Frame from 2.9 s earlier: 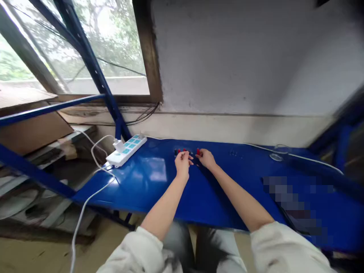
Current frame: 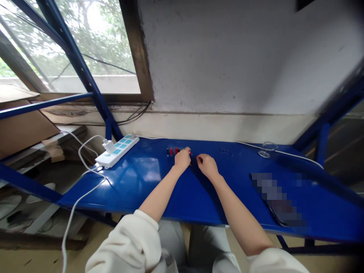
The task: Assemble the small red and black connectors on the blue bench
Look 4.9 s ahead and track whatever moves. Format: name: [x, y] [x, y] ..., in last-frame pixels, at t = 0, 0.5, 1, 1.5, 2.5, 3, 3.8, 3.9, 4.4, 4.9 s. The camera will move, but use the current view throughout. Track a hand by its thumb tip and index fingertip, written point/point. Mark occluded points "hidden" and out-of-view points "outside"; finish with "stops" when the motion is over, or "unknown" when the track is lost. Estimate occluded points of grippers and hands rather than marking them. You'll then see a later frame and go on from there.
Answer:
red connector: [191, 153] [191, 156] [190, 156] [183, 153] [190, 159] [203, 150] [200, 148] stops
clear plastic cap: hidden hidden hidden [190, 155] hidden hidden hidden hidden [205, 147] [204, 147]
left hand: [189, 153]/[191, 151] [190, 155]/[190, 153] [188, 152]/[189, 157] [180, 149]/[181, 155] [190, 155]/[191, 157] [188, 157]/[190, 157] [191, 161]/[194, 161] stops
right hand: [199, 158]/[197, 160] [198, 152]/[198, 162] [197, 153]/[197, 162] [195, 157]/[193, 157] [189, 162]/[190, 164] [203, 151]/[204, 152] [203, 152]/[203, 150] [204, 152]/[203, 150] [204, 153]/[205, 151] [238, 170]/[248, 165]

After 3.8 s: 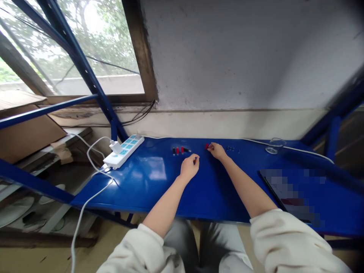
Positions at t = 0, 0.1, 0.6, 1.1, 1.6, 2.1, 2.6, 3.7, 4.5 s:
black connector: [187, 150] [187, 150] [187, 150] [187, 150] [187, 150] [188, 152] [195, 149] [200, 154] [198, 154]
left hand: [198, 160]/[201, 159] [198, 160]/[200, 159] [196, 158]/[199, 157] [196, 158]/[199, 157] [181, 148]/[185, 151] [180, 148]/[184, 152] [189, 148]/[184, 143] [197, 153]/[197, 152] [194, 151]/[195, 158]
right hand: [209, 149]/[208, 148] [210, 150]/[209, 148] [210, 151]/[211, 148] [246, 167]/[257, 162] [201, 160]/[200, 157] [190, 153]/[190, 152] [201, 151]/[201, 151] [207, 150]/[206, 159] [206, 151]/[205, 160]

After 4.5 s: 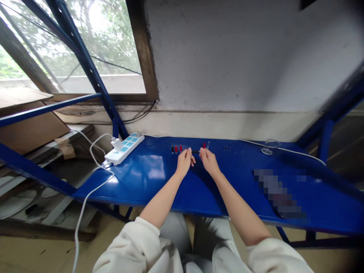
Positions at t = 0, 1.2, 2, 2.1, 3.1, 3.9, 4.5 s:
black connector: [195, 152] [190, 147] [195, 154] [195, 154] [204, 150] stops
left hand: [191, 149]/[192, 156] [187, 147]/[189, 151] [195, 152]/[195, 154] [195, 152]/[195, 154] [196, 154]/[198, 155] [186, 155]/[181, 144] [184, 151]/[182, 143]
right hand: [202, 150]/[202, 158] [203, 149]/[200, 150] [194, 158]/[195, 160] [194, 159]/[196, 161] [204, 150]/[206, 152] [207, 153]/[210, 153] [196, 158]/[198, 164]

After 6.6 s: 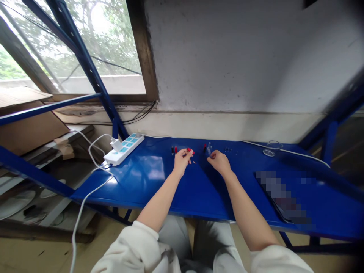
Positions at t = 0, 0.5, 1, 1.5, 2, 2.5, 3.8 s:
red connector: [189, 151] [198, 155] [205, 152] stops
red connector: [176, 150] [176, 150] [176, 150] [176, 150] [181, 151] [187, 152] [191, 151]
left hand: [193, 151]/[192, 151] [202, 157]/[200, 157] [206, 155]/[205, 155] [207, 156]/[203, 156] [185, 155]/[177, 144] [184, 152]/[187, 150] [192, 150]/[192, 151]
right hand: [209, 159]/[211, 158] [211, 157]/[212, 156] [210, 157]/[211, 157] [210, 158]/[211, 158] [202, 159]/[204, 163] [198, 157]/[199, 160] [200, 159]/[199, 158]

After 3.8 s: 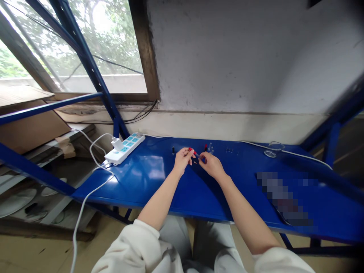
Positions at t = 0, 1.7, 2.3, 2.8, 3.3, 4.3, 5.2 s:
red connector: [192, 151] [206, 157] stops
black connector: [173, 151] [173, 151] [181, 148] [189, 150] [190, 150] [193, 152] [204, 162]
left hand: [193, 150]/[193, 151] [181, 150]/[165, 146] [185, 148]/[185, 149] [193, 152]/[195, 151] [191, 149]/[192, 151] [193, 152]/[194, 151] [207, 166]/[203, 167]
right hand: [201, 159]/[199, 158] [211, 164]/[214, 166] [196, 158]/[196, 165] [198, 154]/[196, 161] [196, 155]/[196, 163] [196, 157]/[194, 155] [212, 166]/[213, 167]

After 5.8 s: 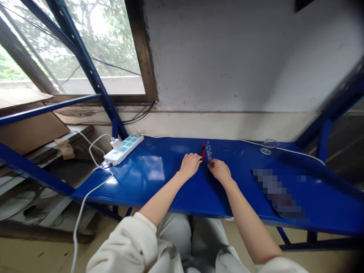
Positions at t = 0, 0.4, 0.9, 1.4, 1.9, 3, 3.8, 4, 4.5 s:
black connector: [202, 159] [183, 149] [183, 151] [184, 152] [187, 156] [176, 148] [172, 150] stops
left hand: [201, 161]/[204, 159] [182, 149]/[182, 148] [181, 151]/[181, 150] [182, 151]/[182, 149] [188, 154]/[189, 153] [178, 150]/[176, 152] [174, 156]/[169, 153] [177, 149]/[173, 145] [200, 161]/[205, 153]
right hand: [209, 165]/[210, 166] [197, 157]/[197, 157] [191, 161]/[193, 162] [192, 161]/[194, 162] [191, 160]/[193, 161] [191, 159]/[190, 157] [215, 148]/[215, 149] [219, 159]/[221, 159] [209, 161]/[211, 161]

